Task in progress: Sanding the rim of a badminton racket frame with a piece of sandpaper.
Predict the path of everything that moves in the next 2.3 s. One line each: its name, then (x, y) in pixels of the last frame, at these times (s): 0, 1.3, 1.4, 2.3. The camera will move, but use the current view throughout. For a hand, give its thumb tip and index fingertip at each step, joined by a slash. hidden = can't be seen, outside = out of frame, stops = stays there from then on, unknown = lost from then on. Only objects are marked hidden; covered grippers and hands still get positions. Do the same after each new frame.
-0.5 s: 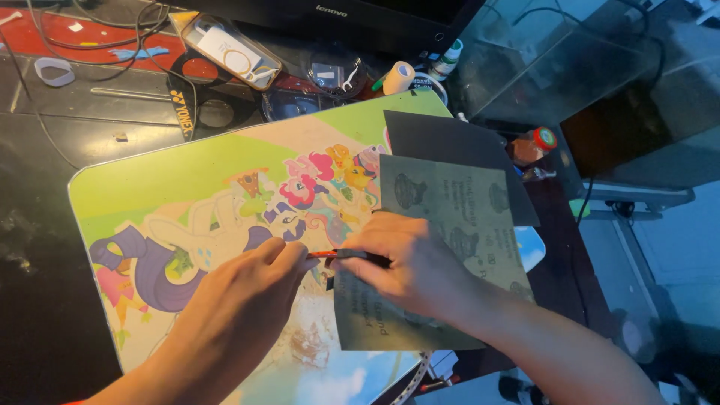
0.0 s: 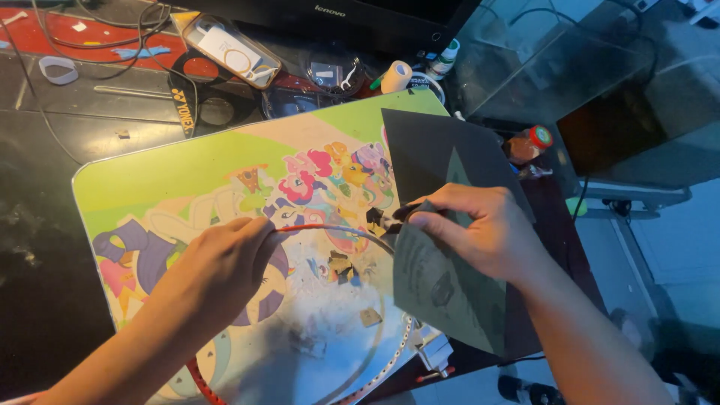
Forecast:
torn sandpaper sheet with printed green back: (450, 264) (349, 175) (351, 171) (384, 145)
blue-handled scissors: hidden (443, 252) (443, 252) (447, 286)
left hand: (278, 245)/(266, 247) (270, 235)/(272, 235) (270, 237)/(270, 238) (302, 228)/(303, 222)
right hand: (415, 227)/(417, 212) (447, 272)/(449, 257) (448, 267)/(452, 256) (451, 309)/(448, 277)

